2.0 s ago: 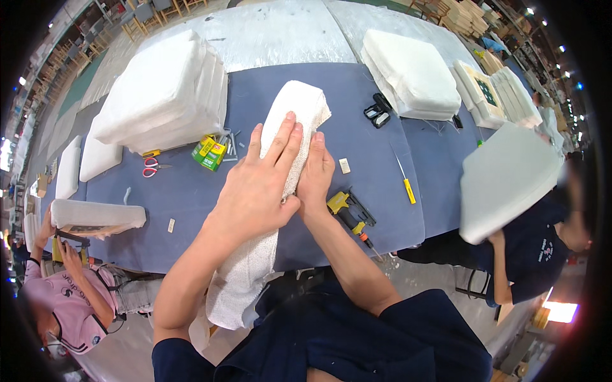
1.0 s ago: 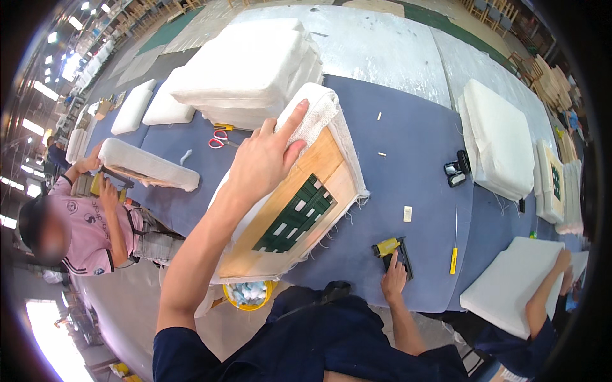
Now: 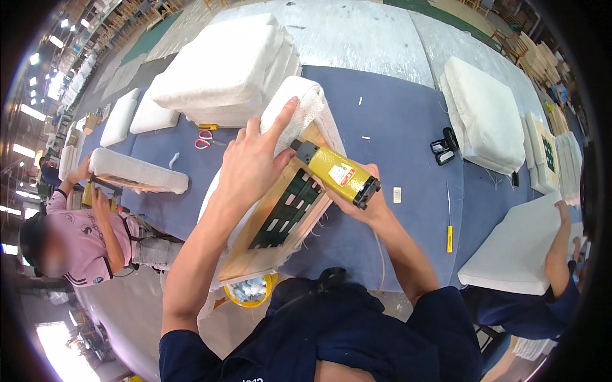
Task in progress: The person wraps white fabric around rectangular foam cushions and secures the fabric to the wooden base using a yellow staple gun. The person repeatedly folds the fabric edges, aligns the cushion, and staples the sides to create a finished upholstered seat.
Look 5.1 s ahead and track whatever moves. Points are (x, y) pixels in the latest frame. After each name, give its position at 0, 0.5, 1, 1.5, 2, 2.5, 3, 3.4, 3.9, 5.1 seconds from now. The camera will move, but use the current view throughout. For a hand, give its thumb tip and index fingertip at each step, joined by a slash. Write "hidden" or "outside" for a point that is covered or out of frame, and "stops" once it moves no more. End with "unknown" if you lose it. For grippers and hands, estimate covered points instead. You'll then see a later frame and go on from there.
white upholstered seat cushion with wooden base: (277, 191) (263, 197) (310, 235) (330, 255) (326, 251) (309, 231) (264, 197) (264, 184) (267, 193) (248, 190)
yellow staple gun: (337, 174) (345, 198) (354, 319) (354, 319) (354, 319) (354, 319) (354, 319) (375, 248) (317, 193) (256, 232)
left hand: (281, 155)/(293, 100) (272, 196)/(256, 118) (309, 257)/(304, 177) (335, 275)/(355, 226) (322, 270)/(347, 212) (313, 250)/(331, 181) (253, 152)/(251, 115) (260, 159)/(260, 119) (268, 170)/(272, 126) (217, 146)/(230, 132)
right hand: (320, 188)/(324, 162) (340, 208)/(348, 191) (387, 211)/(364, 209) (395, 226)/(366, 211) (382, 226)/(359, 206) (364, 211)/(341, 195) (274, 159)/(264, 174) (368, 258)/(382, 236) (311, 203)/(313, 182) (267, 237)/(267, 220)

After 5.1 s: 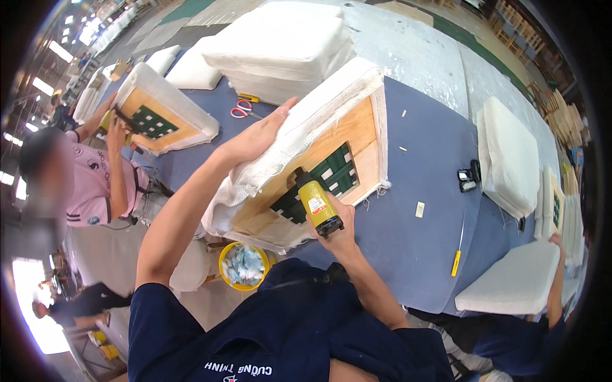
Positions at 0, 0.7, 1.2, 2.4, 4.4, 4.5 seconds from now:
white upholstered seat cushion with wooden base: (301, 162) (302, 159) (296, 157) (289, 167) (329, 210) (339, 215)
yellow staple gun: (317, 202) (338, 187) (308, 205) (304, 212) (390, 264) (390, 264)
left hand: (287, 108)/(295, 100) (295, 161)/(313, 109) (271, 120)/(286, 113) (262, 138)/(274, 117) (309, 246)/(310, 185) (314, 250)/(323, 191)
right hand: (308, 215)/(312, 198) (324, 200)/(327, 178) (303, 220)/(307, 199) (298, 225)/(303, 210) (319, 251)/(321, 242) (336, 253)/(330, 246)

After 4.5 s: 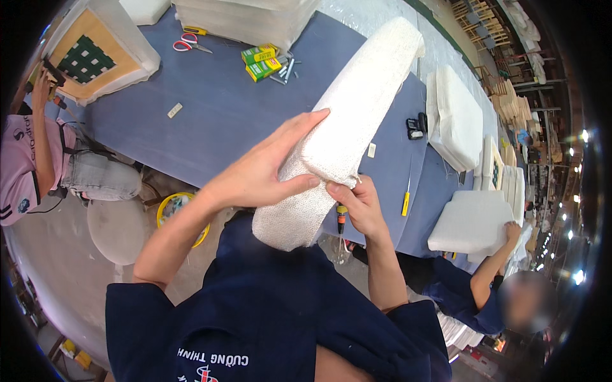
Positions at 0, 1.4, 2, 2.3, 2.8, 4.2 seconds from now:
white upholstered seat cushion with wooden base: (337, 141) (343, 119) (346, 147) (344, 147) (341, 137) (319, 112)
yellow staple gun: (341, 210) (341, 210) (341, 210) (341, 210) (341, 210) (348, 188)
small beige rectangular block: (371, 150) (371, 144) (350, 246) (314, 186) (310, 175) (262, 144)
left hand: (312, 181)/(327, 112) (371, 146)/(367, 141) (334, 252)/(351, 248) (320, 214)/(320, 189) (321, 200)/(312, 175) (281, 147)/(260, 93)
right hand: (327, 185)/(317, 179) (316, 202)/(318, 198) (337, 187)/(330, 185) (336, 183)/(327, 181) (330, 180)/(323, 179) (334, 196)/(348, 177)

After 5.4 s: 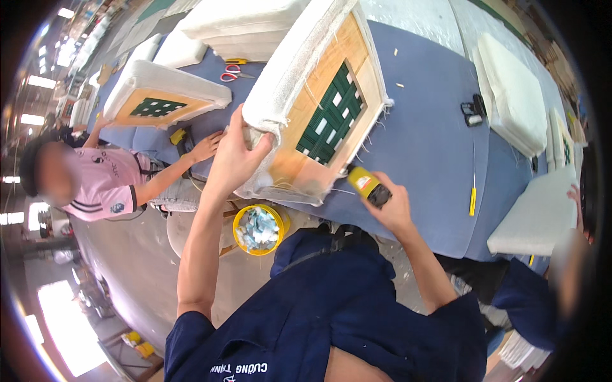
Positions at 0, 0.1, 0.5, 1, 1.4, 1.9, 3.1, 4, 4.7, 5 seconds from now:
white upholstered seat cushion with wooden base: (316, 105) (317, 104) (397, 158) (385, 171) (354, 149) (347, 150) (313, 124) (311, 130) (414, 159) (388, 174)
yellow staple gun: (366, 185) (384, 183) (392, 194) (404, 210) (404, 210) (404, 210) (359, 198) (304, 231) hidden hidden
small beige rectangular block: (251, 137) (257, 142) (285, 168) (287, 163) stops
left hand: (274, 139)/(254, 102) (279, 144)/(256, 107) (294, 166)/(289, 144) (306, 178)/(310, 155) (308, 225)/(330, 196) (257, 188)/(273, 158) (264, 196)/(272, 156) (266, 210)/(277, 159) (340, 143)/(343, 145) (324, 154)/(319, 151)
right hand: (363, 200)/(370, 176) (378, 193)/(386, 175) (419, 199)/(396, 190) (391, 210)/(373, 192) (360, 191)/(342, 176) (349, 194)/(331, 182) (351, 216)/(349, 185) (306, 243)/(303, 218) (478, 174)/(472, 169) (454, 202)/(460, 195)

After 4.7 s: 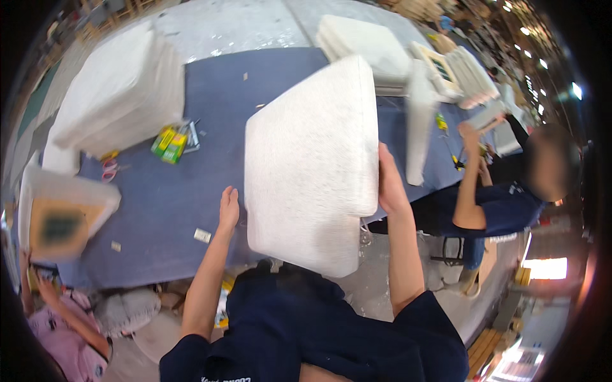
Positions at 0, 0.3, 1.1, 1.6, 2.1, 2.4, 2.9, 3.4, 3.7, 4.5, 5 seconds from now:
white upholstered seat cushion with wooden base: (311, 167) (294, 190) (253, 197) (261, 189) (260, 190) (254, 192) (247, 186) (255, 181) (251, 184) (259, 187) (259, 187)
left hand: (237, 189)/(240, 188) (229, 206)/(222, 205) (221, 145)/(218, 149) (269, 146)/(269, 132) (317, 161)/(310, 162) (219, 171)/(200, 159) (198, 157)/(190, 141) (203, 130)/(201, 129) (248, 131)/(246, 135) (242, 128)/(240, 115) (210, 229)/(197, 225)
right hand: (373, 146)/(364, 144) (364, 178)/(364, 168) (264, 141)/(269, 134) (301, 162)/(312, 154) (310, 171)/(315, 176) (301, 154)/(314, 160) (222, 143)/(228, 133) (218, 129)/(222, 131) (253, 128)/(257, 134) (284, 134)/(290, 126) (287, 129)/(298, 129)

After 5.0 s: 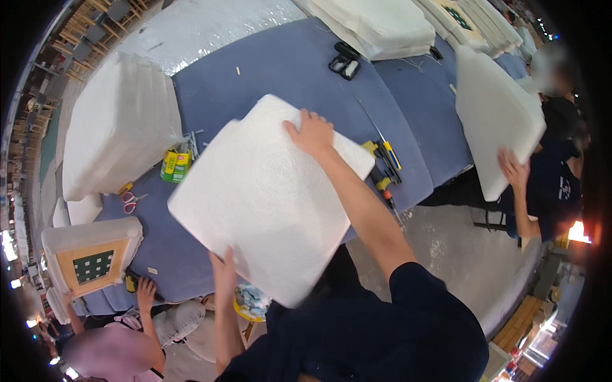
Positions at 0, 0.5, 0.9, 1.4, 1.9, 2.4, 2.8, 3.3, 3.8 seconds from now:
white upholstered seat cushion with wooden base: (270, 196) (277, 200) (274, 189) (274, 188) (272, 185) (275, 184) (277, 190) (275, 195) (274, 199)
left hand: (228, 249)/(218, 244) (263, 161)/(254, 143) (248, 132)/(247, 137) (240, 132)/(239, 138) (261, 124)/(259, 121) (273, 129)/(269, 115) (273, 131)/(269, 114) (236, 244)/(225, 229) (219, 256)/(212, 245)
right hand: (288, 124)/(303, 119) (279, 154)/(281, 136) (256, 127)/(262, 129) (278, 120)/(286, 124) (265, 124)/(268, 125) (275, 124)/(283, 109) (312, 197)/(313, 173) (293, 127)/(300, 87) (244, 162)/(232, 129)

